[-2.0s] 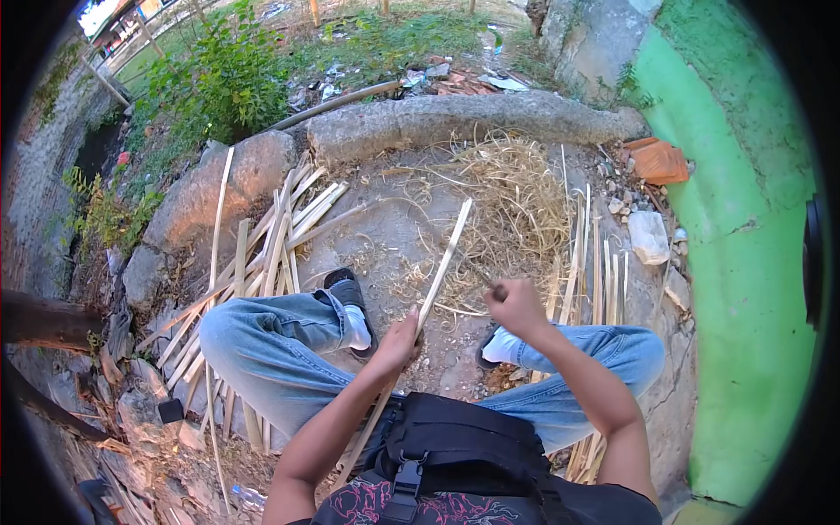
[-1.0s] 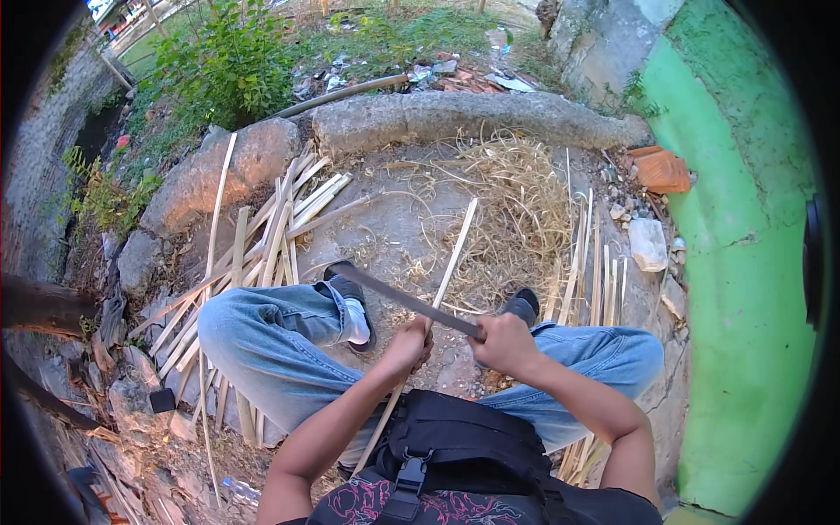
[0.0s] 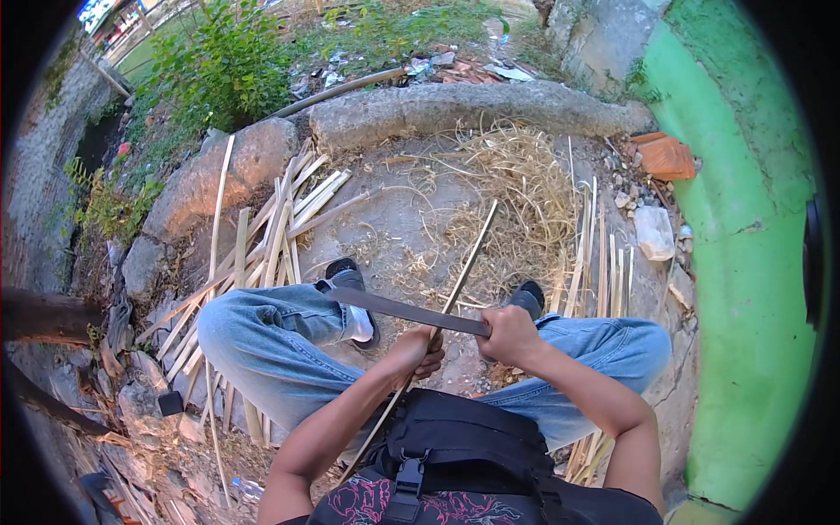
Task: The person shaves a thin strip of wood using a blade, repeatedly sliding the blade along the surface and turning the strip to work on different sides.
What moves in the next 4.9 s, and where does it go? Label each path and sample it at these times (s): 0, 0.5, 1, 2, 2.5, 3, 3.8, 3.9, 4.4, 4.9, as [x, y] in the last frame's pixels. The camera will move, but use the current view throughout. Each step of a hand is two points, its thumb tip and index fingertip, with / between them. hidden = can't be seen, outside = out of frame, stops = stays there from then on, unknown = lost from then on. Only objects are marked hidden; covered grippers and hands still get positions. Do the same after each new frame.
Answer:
long thin bamboo strip: [437, 327] [431, 316] [425, 320] [422, 314] [436, 325] [422, 318] [422, 320] [424, 323] [429, 302] [434, 321]
long dark machete blade: [413, 312] [531, 228] [414, 278] [481, 243] [441, 270] [397, 299] [477, 253] [416, 277] [396, 308] [542, 212]
left hand: [438, 322]/[432, 345] [427, 309]/[425, 336] [433, 331]/[432, 340] [428, 328]/[419, 330] [442, 337]/[435, 348] [428, 327]/[411, 326] [428, 328]/[412, 322] [431, 331]/[417, 325] [433, 326]/[425, 325] [448, 334]/[438, 328]
right hand: [478, 327]/[486, 325] [530, 254]/[535, 265] [473, 316]/[482, 314] [494, 270]/[500, 273] [541, 253]/[548, 259] [461, 322]/[476, 316] [503, 275]/[512, 281] [474, 315]/[487, 317] [462, 314]/[472, 312] [542, 247]/[546, 257]

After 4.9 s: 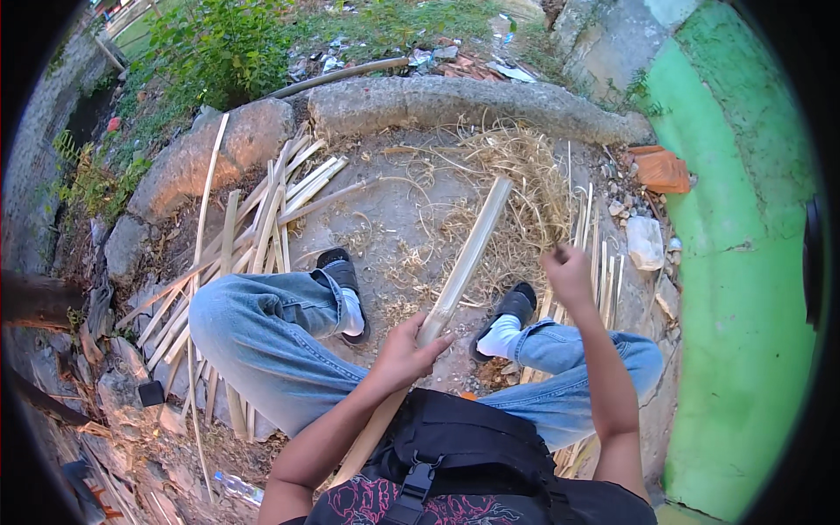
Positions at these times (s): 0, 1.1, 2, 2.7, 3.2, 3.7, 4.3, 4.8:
long thin bamboo strip: [436, 320] [433, 321] [431, 323] [425, 315] [430, 323] [429, 324] [420, 323] [413, 335]
long dark machete blade: [547, 217] [398, 309] [402, 287] [564, 200] [396, 307] [564, 229] [417, 278] [391, 313]
left hand: [451, 334]/[439, 327] [454, 351]/[436, 345] [437, 344]/[425, 347] [427, 336]/[414, 331] [433, 343]/[424, 336] [429, 343]/[425, 339] [433, 337]/[421, 322] [421, 346]/[406, 347]
right hand: [545, 251]/[548, 261] [462, 334]/[473, 333] [465, 317]/[476, 316] [553, 248]/[552, 258] [457, 337]/[468, 334] [554, 256]/[556, 266] [473, 326]/[484, 326] [451, 340]/[459, 337]

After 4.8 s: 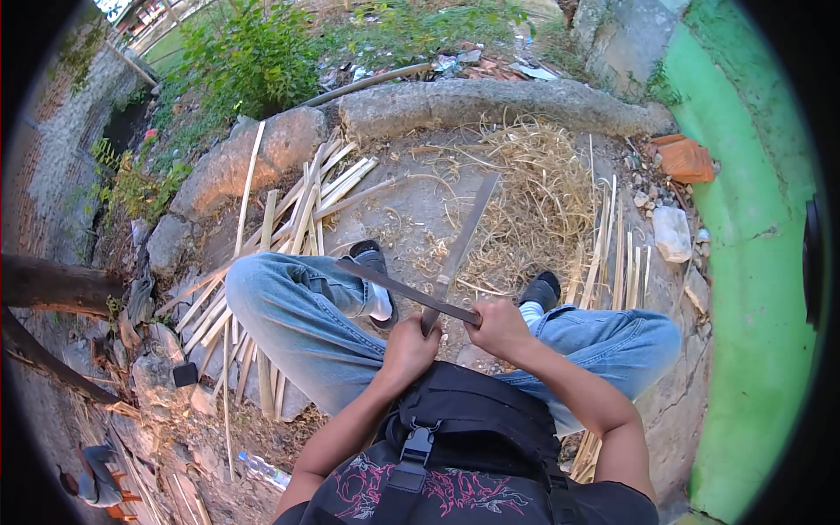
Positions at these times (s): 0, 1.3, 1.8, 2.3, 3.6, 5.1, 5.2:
long thin bamboo strip: [432, 312] [440, 317] [435, 318] [439, 314] [439, 310] [449, 281] [453, 280]
long dark machete blade: [412, 293] [557, 220] [481, 229] [554, 205] [435, 254] [538, 191] [519, 195]
left hand: [439, 322]/[426, 325] [446, 347]/[433, 348] [451, 346]/[430, 343] [449, 342]/[430, 340] [446, 323]/[427, 335] [443, 281]/[451, 305] [448, 278]/[455, 302]
right hand: [468, 318]/[476, 316] [552, 247]/[559, 255] [514, 270]/[518, 268] [564, 243]/[568, 250] [489, 282]/[497, 282] [552, 240]/[569, 253] [544, 248]/[564, 258]

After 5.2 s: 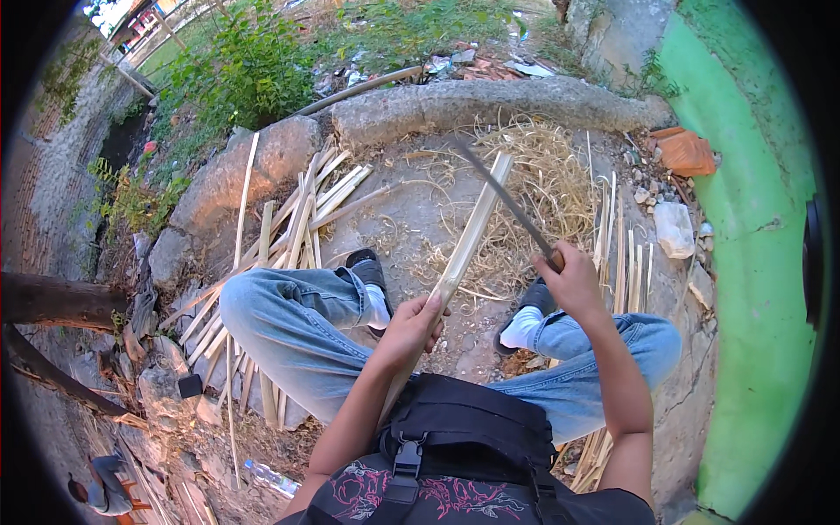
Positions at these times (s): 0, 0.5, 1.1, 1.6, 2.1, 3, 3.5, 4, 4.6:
long thin bamboo strip: [444, 291] [445, 297] [440, 315] [452, 316] stops
long dark machete blade: [509, 202] [471, 246] [429, 293] [480, 236] [506, 246] [474, 255] [512, 199] [528, 209] [558, 180]
left hand: [438, 290]/[447, 313] [444, 299]/[449, 314] [448, 321]/[447, 337] [455, 322]/[445, 333] [455, 328]/[446, 336] [455, 323]/[446, 333] [459, 323]/[452, 332] stops
right hand: [536, 255]/[557, 265] [510, 287]/[530, 286] [484, 325]/[501, 325] [514, 298]/[524, 299] [514, 282]/[523, 285] [521, 275]/[527, 279] [535, 257]/[543, 265] [534, 264]/[540, 266] [567, 236]/[570, 248]

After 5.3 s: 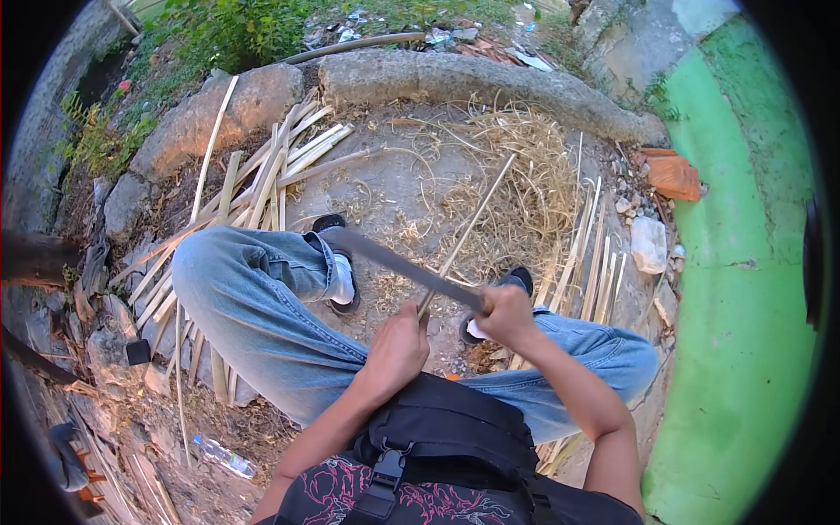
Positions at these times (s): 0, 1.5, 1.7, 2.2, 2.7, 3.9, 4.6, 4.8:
long thin bamboo strip: [424, 306] [417, 316] [418, 313] [425, 316] [432, 315] [347, 312] [400, 347] [424, 379]
long dark machete blade: [413, 272] [549, 189] [521, 221] [495, 215] [481, 254] [499, 253] [581, 262] [505, 318]
left hand: [423, 317]/[412, 316] [430, 324]/[418, 335] [421, 326]/[402, 326] [419, 334]/[407, 331] [423, 336]/[413, 331] [355, 345]/[347, 346] [379, 368]/[373, 385] [402, 385]/[391, 410]
right hand: [473, 304]/[481, 303] [534, 249]/[537, 261] [515, 267]/[529, 282] [511, 275]/[516, 281] [518, 291]/[526, 291] [478, 304]/[485, 323] [522, 333]/[524, 357] [502, 397]/[520, 408]

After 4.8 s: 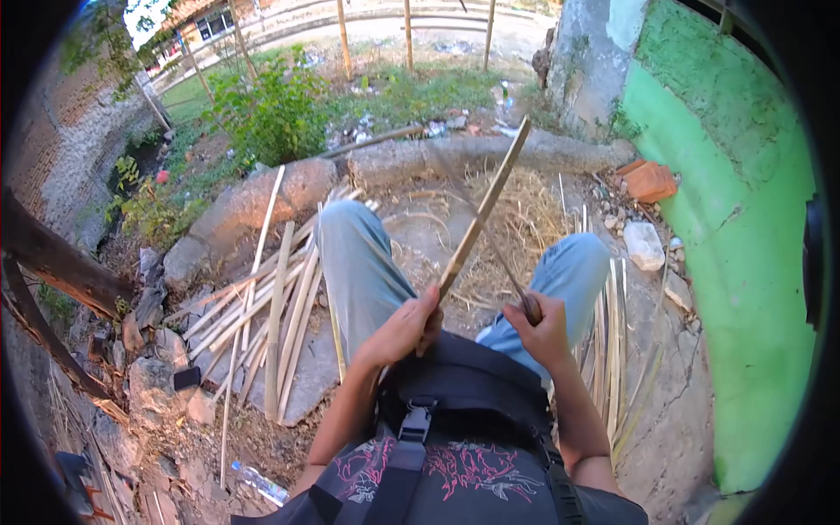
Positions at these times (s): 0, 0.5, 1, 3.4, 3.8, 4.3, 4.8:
long thin bamboo strip: [446, 280] [446, 271] [428, 290] [424, 302] [428, 308] [422, 301] [424, 300]
long dark machete blade: [488, 236] [411, 271] [459, 214] [489, 233] [458, 216] [440, 251] [463, 211]
left hand: [432, 280]/[429, 321] [430, 284]/[427, 306] [420, 294]/[420, 310] stops
right hand: [507, 298]/[528, 315] [464, 299]/[497, 304] [472, 265]/[499, 283] [492, 250]/[501, 274] [476, 248]/[491, 272] [466, 264]/[484, 280] [483, 239]/[495, 266]

